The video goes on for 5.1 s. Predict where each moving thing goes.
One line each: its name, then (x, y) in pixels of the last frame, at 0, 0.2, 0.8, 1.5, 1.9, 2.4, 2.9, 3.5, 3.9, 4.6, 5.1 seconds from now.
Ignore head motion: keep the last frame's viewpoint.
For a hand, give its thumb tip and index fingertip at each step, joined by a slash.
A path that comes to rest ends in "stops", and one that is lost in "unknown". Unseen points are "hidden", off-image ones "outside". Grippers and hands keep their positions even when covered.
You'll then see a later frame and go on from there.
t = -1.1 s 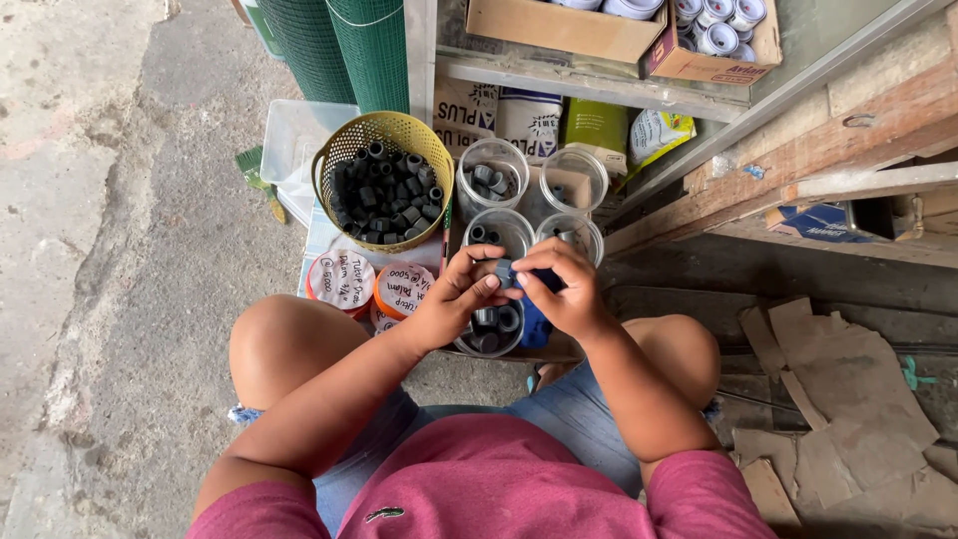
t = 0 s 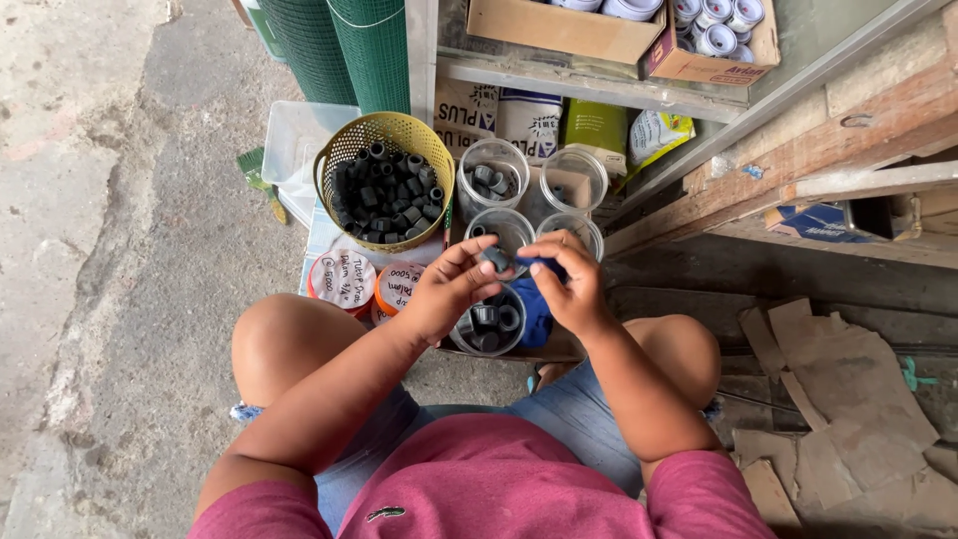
left hand: (492, 266)/(495, 239) (487, 260)/(489, 246) (486, 257)/(481, 248) (507, 275)/(496, 254) (493, 267)/(487, 258) (512, 272)/(498, 250) (499, 273)/(487, 255) (489, 261)/(485, 235) (498, 269)/(491, 250) (490, 263)/(481, 244) (487, 253)/(478, 237)
right hand: (536, 260)/(521, 253) (523, 268)/(516, 259) (503, 274)/(505, 256) (516, 264)/(521, 260) (511, 268)/(506, 264) (507, 266)/(510, 260) (514, 268)/(536, 268) (510, 266)/(530, 273) (514, 261)/(540, 255) (505, 267)/(529, 271) (509, 261)/(518, 254)

